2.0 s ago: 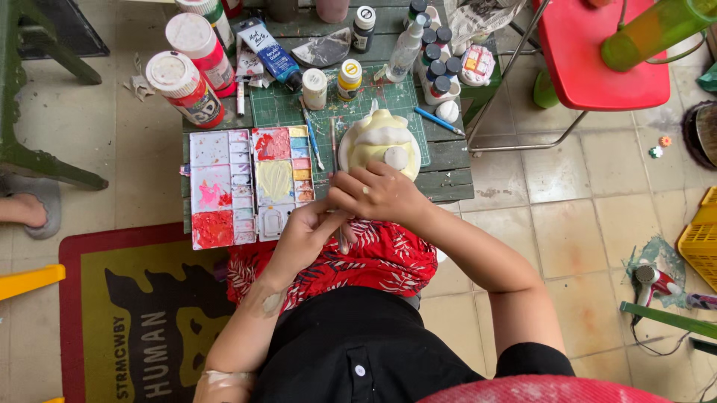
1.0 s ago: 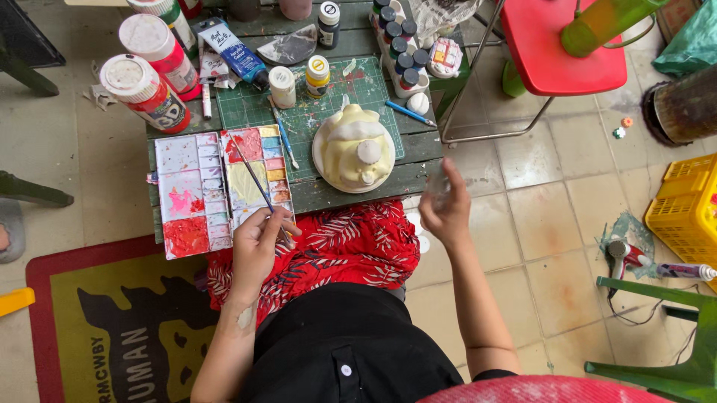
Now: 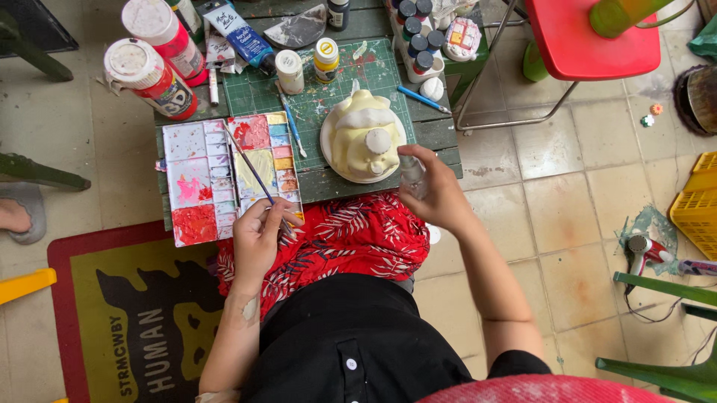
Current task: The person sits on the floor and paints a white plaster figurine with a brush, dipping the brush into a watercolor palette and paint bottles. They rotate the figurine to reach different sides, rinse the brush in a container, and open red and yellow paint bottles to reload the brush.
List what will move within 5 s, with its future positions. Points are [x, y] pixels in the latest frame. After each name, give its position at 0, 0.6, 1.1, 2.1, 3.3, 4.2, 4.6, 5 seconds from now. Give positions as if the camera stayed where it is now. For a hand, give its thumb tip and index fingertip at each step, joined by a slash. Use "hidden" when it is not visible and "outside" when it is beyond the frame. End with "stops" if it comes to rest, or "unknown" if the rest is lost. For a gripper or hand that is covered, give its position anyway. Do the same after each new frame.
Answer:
thin dark-handled paintbrush: [258, 178] [219, 136] [210, 115] [232, 109] [382, 158] [365, 147] [391, 160] [371, 95]
clear plastic spray bottle: [412, 176] [345, 79] [305, 78] outside outside stops
left hand: [280, 205]/[291, 209] [247, 165]/[260, 169] [237, 140]/[249, 145] [255, 133]/[265, 137] [313, 151]/[307, 144] [309, 152]/[302, 147] stops
right hand: [403, 188]/[405, 148] [369, 109]/[319, 72] [333, 96]/[284, 78] outside [390, 163]/[388, 156] [371, 154]/[367, 145] [397, 165]/[394, 157] [372, 94]/[366, 98]

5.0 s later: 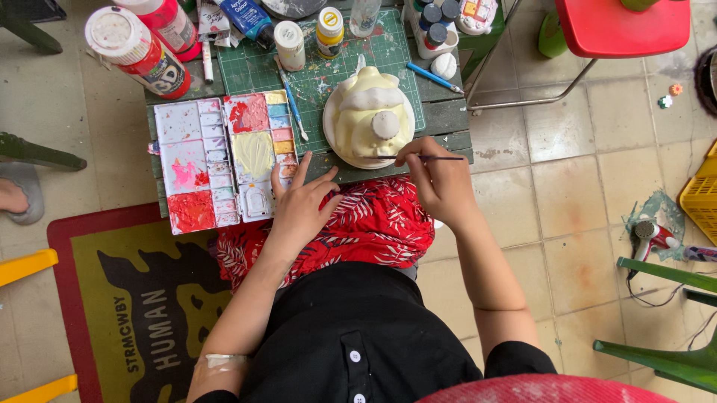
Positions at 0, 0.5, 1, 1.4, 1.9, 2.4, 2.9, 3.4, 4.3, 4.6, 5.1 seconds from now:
pale yellow plaster figurine: [370, 119] [370, 119] [370, 119] [370, 119] [370, 119] [370, 119] [370, 119] [370, 119] [386, 112] [388, 115] [389, 126]
thin dark-handled paintbrush: [412, 158] [426, 145] [468, 153] [465, 151] [448, 125] [442, 134] [458, 106] [431, 116] [459, 129] [462, 148] [439, 136]
left hand: [339, 198]/[334, 192] [338, 196]/[333, 190] [338, 194]/[332, 190] [339, 194]/[334, 190] [338, 194]/[333, 191] [338, 191]/[333, 189] [337, 191]/[333, 189] [337, 191]/[333, 190] [381, 137]/[372, 110] [385, 143]/[376, 112] [374, 159]/[373, 127]
right hand: [414, 157]/[407, 160] [429, 143]/[423, 147] [478, 152]/[467, 152] [472, 147]/[462, 148] [460, 118]/[449, 124] [449, 130]/[439, 134] [468, 99]/[458, 105] [453, 99]/[446, 108] [476, 121]/[467, 125] [477, 145]/[466, 147] [457, 129]/[444, 134]

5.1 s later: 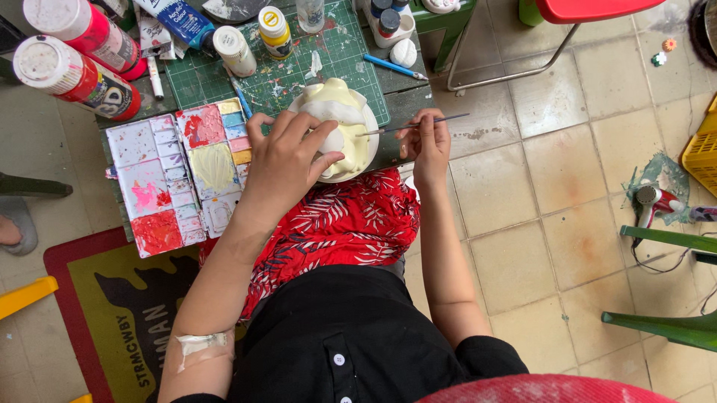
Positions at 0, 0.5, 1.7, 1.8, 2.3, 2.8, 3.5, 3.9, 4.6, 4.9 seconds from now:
pale yellow plaster figurine: [337, 128] [341, 131] [209, 72] stops
thin dark-handled paintbrush: [411, 125] [402, 141] [224, 171] [214, 158] [246, 186] [417, 98] [392, 83] [407, 93] [380, 137] [383, 130]
left hand: [340, 160]/[334, 127] [344, 164]/[338, 126] [127, 217]/[122, 214] [127, 217]/[122, 214] [142, 212]/[138, 209] [174, 181]/[170, 175] [160, 195]/[158, 186] [152, 197]/[149, 190] [146, 197]/[143, 190] [145, 195]/[142, 188]
right hand: [428, 116]/[416, 122] [418, 128]/[408, 134] [225, 171]/[215, 170] [217, 163]/[208, 160] [250, 189]/[241, 182] [429, 88]/[420, 95] [403, 66]/[395, 74] [400, 87]/[397, 88] [372, 125]/[372, 127] [362, 117]/[362, 122]

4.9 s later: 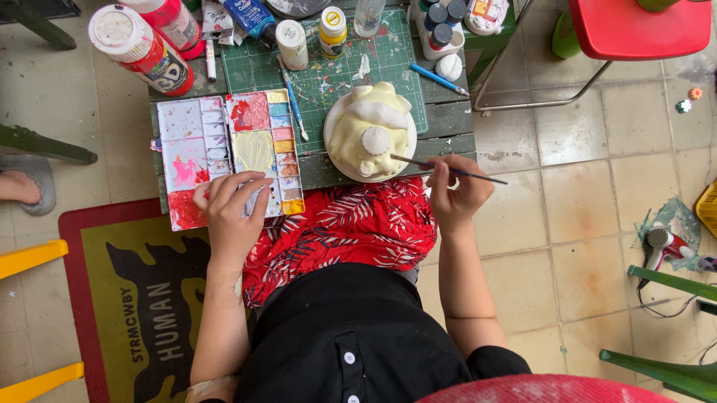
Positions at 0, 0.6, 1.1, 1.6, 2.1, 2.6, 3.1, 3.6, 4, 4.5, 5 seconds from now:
thin dark-handled paintbrush: [448, 169] [432, 158] [421, 162] [442, 155] [458, 138] [444, 137] [420, 179] [447, 161] [454, 137] [455, 159] [465, 146]
right hand: [435, 159]/[433, 162] [428, 150]/[429, 151] [418, 155]/[418, 155] [439, 148]/[438, 146] [459, 135]/[453, 135] [451, 129]/[446, 131] [421, 168]/[420, 168] [450, 156]/[446, 155] [461, 134]/[452, 136] [464, 154]/[456, 156] [465, 145]/[459, 145]

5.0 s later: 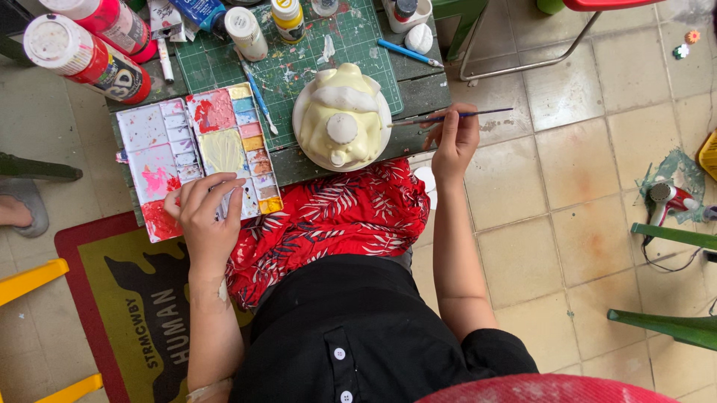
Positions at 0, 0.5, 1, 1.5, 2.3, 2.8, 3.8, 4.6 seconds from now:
thin dark-handled paintbrush: [448, 116] [434, 128] [441, 129] [444, 132] [432, 148] [435, 138] [434, 153] [467, 45]
left hand: [241, 187]/[241, 184] [241, 187]/[240, 183] [243, 185]/[243, 181] [244, 182]/[244, 178] [244, 178]/[244, 174] [245, 179]/[245, 175] [251, 172]/[250, 168] [223, 163]/[222, 158]
right hand: [447, 116]/[442, 117] [437, 121]/[432, 122] [440, 127]/[436, 128] [440, 128]/[435, 129] [424, 142]/[421, 143] [436, 133]/[431, 133] [435, 147]/[434, 143] [473, 40]/[471, 39]

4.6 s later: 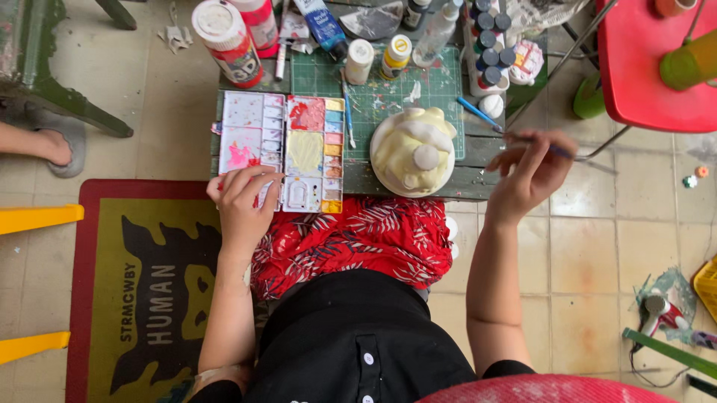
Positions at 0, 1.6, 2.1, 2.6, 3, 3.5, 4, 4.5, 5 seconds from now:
pale yellow plaster figurine: [413, 152] [413, 152] [413, 152] [413, 152] [413, 152] [413, 152] [407, 144] [412, 143] [416, 132]
left hand: [278, 182]/[278, 178] [245, 109]/[245, 103] [243, 117]/[243, 110] [269, 144]/[266, 141] [319, 178]/[318, 169] [356, 184]/[351, 160] [372, 188]/[366, 166] [384, 193]/[372, 170] [389, 181]/[372, 160]

